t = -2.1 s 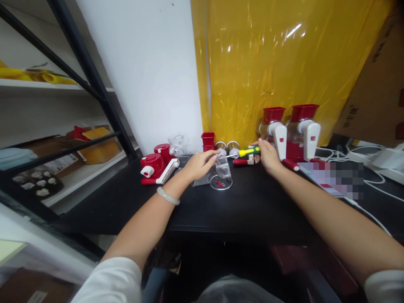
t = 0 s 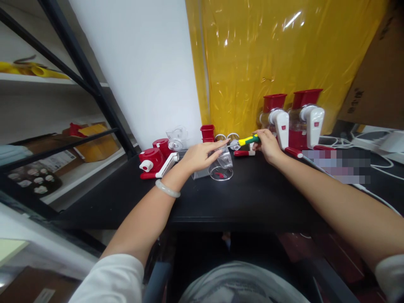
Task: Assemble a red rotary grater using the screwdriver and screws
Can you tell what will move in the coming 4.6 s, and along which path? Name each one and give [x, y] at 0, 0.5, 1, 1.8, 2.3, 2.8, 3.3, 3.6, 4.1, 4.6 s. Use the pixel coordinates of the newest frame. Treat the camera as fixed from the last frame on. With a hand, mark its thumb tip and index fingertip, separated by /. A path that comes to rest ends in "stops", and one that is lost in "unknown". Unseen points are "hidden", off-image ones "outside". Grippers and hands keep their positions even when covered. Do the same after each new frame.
left hand: [221, 152]/[228, 141] [221, 152]/[228, 141] [220, 151]/[227, 140] [216, 148]/[222, 135] stops

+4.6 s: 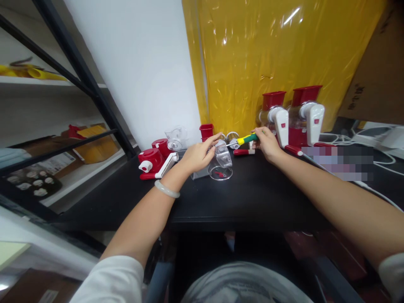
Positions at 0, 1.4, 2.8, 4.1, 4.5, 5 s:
left hand: [215, 148]/[220, 134] [217, 149]/[219, 133] [223, 163]/[219, 133] stops

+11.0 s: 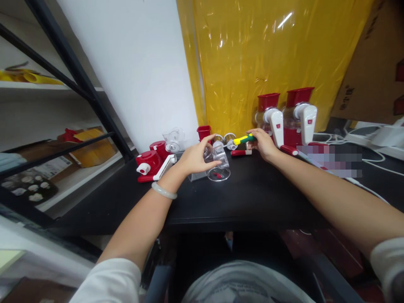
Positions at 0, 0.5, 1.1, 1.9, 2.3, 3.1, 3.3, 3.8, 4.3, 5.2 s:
yellow and green screwdriver: [238, 141] [238, 141] [238, 141] [242, 133] [241, 130] [241, 134] [246, 131] [237, 157] [237, 160] [251, 151]
clear plastic grater housing: [215, 162] [215, 161] [214, 162] [213, 153] [210, 145] [211, 147] [209, 144] [208, 148] [210, 150] [218, 162]
small silver screw: hidden hidden hidden hidden [225, 175] [225, 175] [225, 175] [225, 175] [225, 175] [234, 174]
left hand: [219, 163]/[216, 135] [220, 163]/[216, 135] [219, 163]/[216, 135] [218, 160]/[214, 124] [218, 155]/[212, 126] [214, 153]/[217, 130] [213, 152]/[210, 125] [214, 154]/[203, 122] [215, 155]/[205, 123] [225, 162]/[218, 132]
right hand: [251, 134]/[248, 133] [249, 129]/[250, 135] [251, 133]/[248, 132] [261, 119]/[255, 126] [261, 117]/[259, 121] [256, 118]/[257, 133] [261, 119]/[261, 127] [245, 140]/[245, 145] [243, 143]/[243, 147] [255, 131]/[255, 136]

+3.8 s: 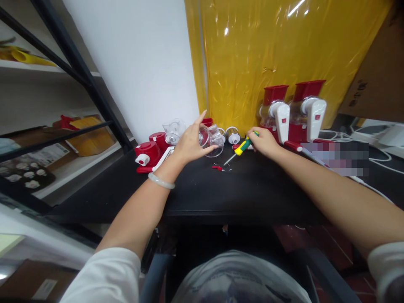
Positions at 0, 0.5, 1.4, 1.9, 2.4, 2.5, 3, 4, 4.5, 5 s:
yellow and green screwdriver: [239, 151] [238, 154] [253, 146] [253, 146] [252, 137] stops
clear plastic grater housing: [210, 140] [212, 142] [219, 155] [217, 155] stops
small silver screw: [230, 170] [230, 170] [238, 167] [237, 168] [231, 155] [230, 154] [230, 151] stops
left hand: [216, 147]/[206, 112] [217, 148]/[208, 113] [227, 156]/[221, 123] [223, 157]/[219, 127] [231, 159]/[230, 149] [231, 157]/[230, 150] [231, 155]/[229, 152] [226, 150]/[226, 150] stops
right hand: [248, 134]/[248, 139] [246, 137]/[246, 141] [259, 125]/[259, 130] [258, 124]/[259, 130] [265, 117]/[264, 125] [264, 116]/[264, 125] [266, 121]/[266, 124] [269, 113]/[267, 122] unknown

